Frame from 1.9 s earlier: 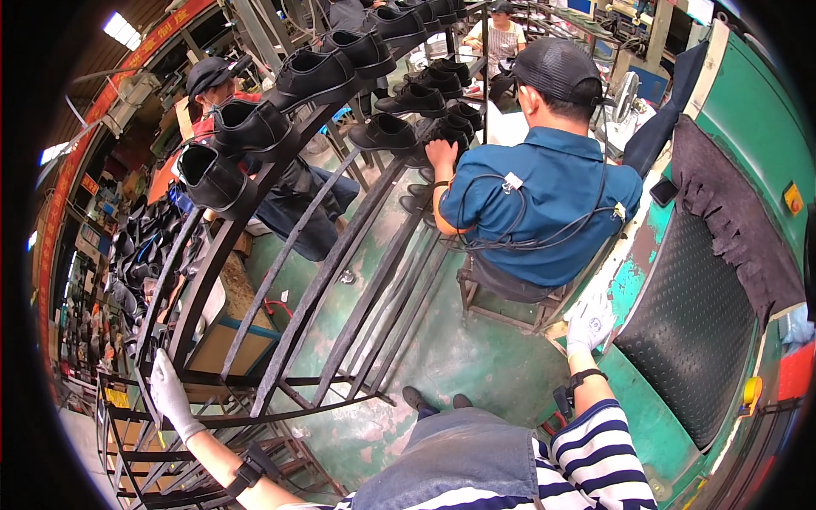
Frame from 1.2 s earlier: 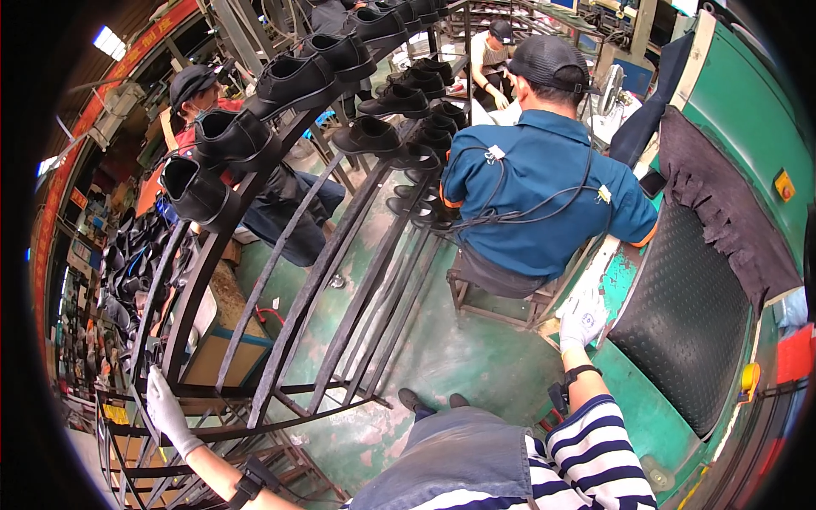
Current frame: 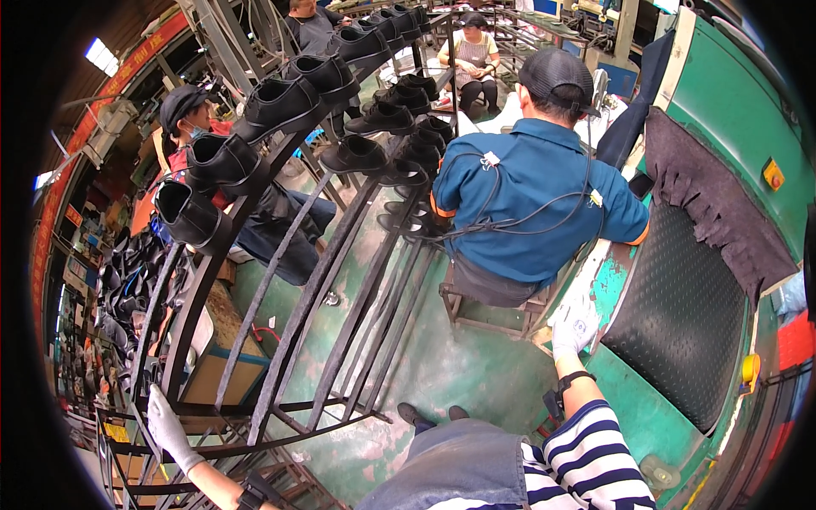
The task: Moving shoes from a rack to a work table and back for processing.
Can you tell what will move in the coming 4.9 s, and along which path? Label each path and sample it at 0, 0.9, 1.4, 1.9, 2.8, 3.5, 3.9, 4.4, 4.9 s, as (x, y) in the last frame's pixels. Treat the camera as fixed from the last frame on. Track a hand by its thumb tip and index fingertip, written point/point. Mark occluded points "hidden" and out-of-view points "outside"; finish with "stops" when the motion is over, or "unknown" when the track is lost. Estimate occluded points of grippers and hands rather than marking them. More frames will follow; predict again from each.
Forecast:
left hand: (153, 390)/(151, 387) (170, 399)/(162, 388) (170, 396)/(162, 387) (170, 396)/(161, 384) (172, 395)/(163, 384) (172, 392)/(164, 383) (167, 398)/(167, 396) (153, 393)/(151, 393) (151, 399)/(141, 391)

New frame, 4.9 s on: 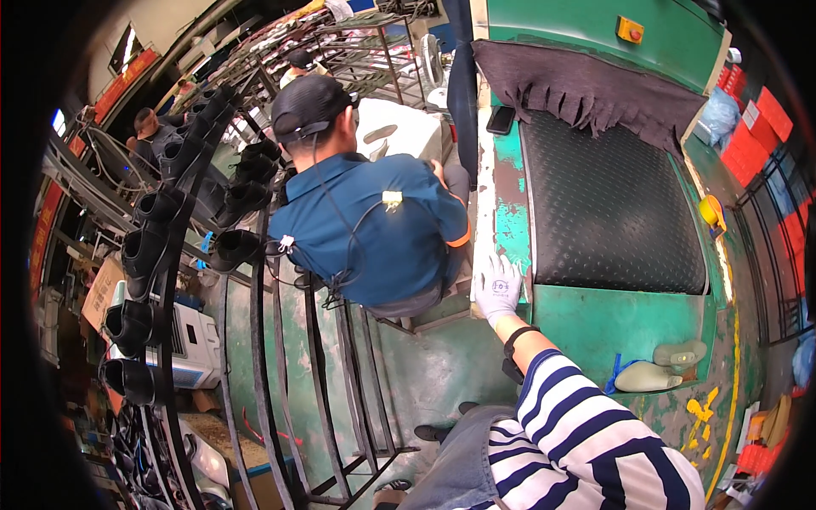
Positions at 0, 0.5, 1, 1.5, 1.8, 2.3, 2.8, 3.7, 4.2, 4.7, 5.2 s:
left hand: outside outside outside outside (213, 508)/(192, 501) (210, 503)/(199, 505) (212, 505)/outside (203, 499)/(196, 507) (203, 500)/(194, 505) stops
right hand: (479, 275)/(485, 257) (481, 275)/(489, 255) (482, 276)/(490, 256) (480, 274)/(491, 251) (471, 274)/(491, 247) (485, 261)/(499, 244) (492, 261)/(503, 248) (499, 245)/(509, 232) (491, 247)/(504, 235) stops

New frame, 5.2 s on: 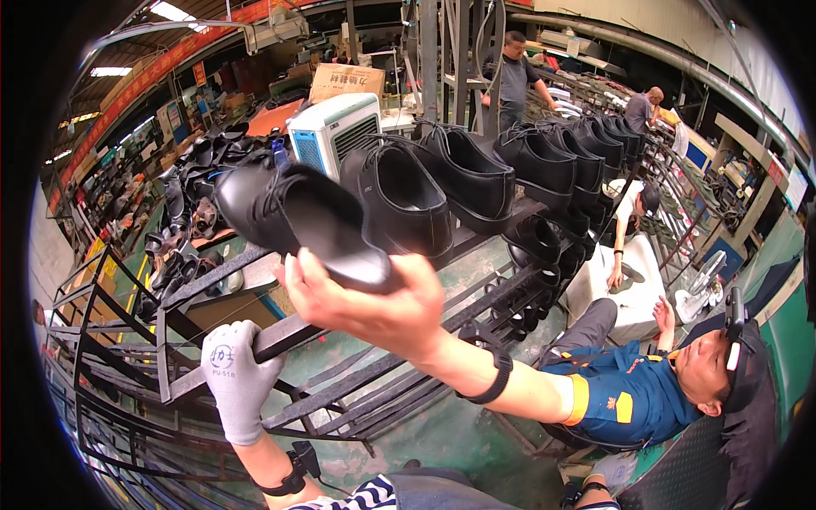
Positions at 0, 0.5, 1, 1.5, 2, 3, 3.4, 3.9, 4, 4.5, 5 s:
right hand: (622, 449)/(632, 454) (623, 451)/(634, 451) (621, 458)/(633, 458) (611, 460)/(624, 461) stops

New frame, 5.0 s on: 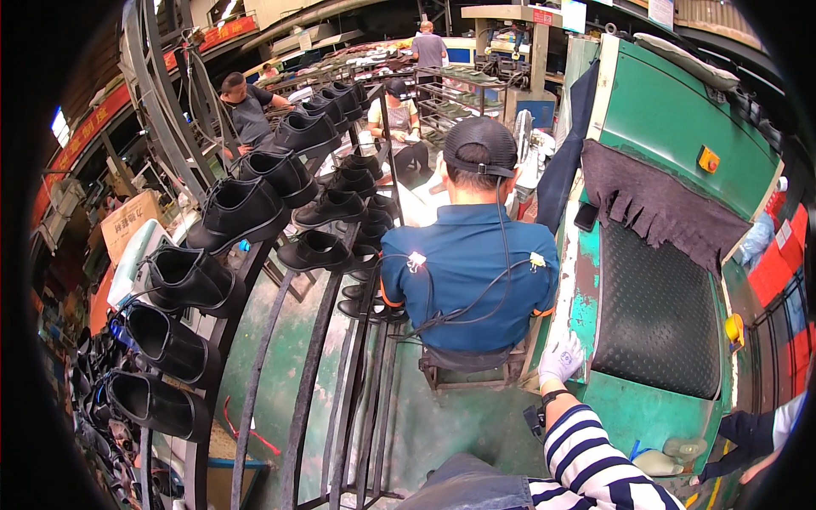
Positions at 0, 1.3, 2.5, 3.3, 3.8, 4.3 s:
right hand: (556, 343)/(571, 332) (557, 343)/(569, 331) (561, 340)/(571, 329) (561, 341)/(571, 330) (560, 339)/(571, 329) (537, 332)/(550, 317)

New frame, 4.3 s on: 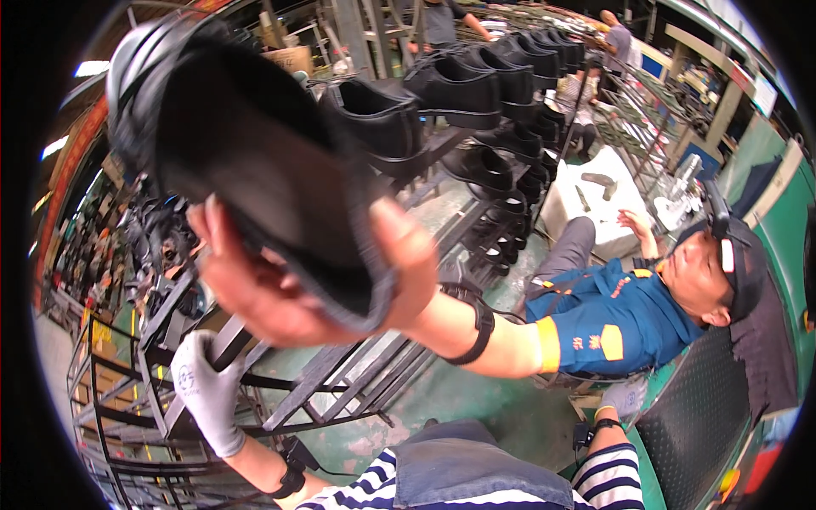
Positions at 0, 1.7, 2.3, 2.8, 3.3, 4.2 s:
black leather lace-up shoe: (249, 163) (194, 288) stops
left hand: (230, 356)/(210, 349) (226, 325)/(140, 307) (176, 377)/(178, 370) unknown
right hand: (628, 362)/(644, 357) (630, 381)/(643, 378) (626, 379)/(640, 379) (622, 378)/(638, 378) (628, 377)/(635, 381) (633, 376)/(644, 375)

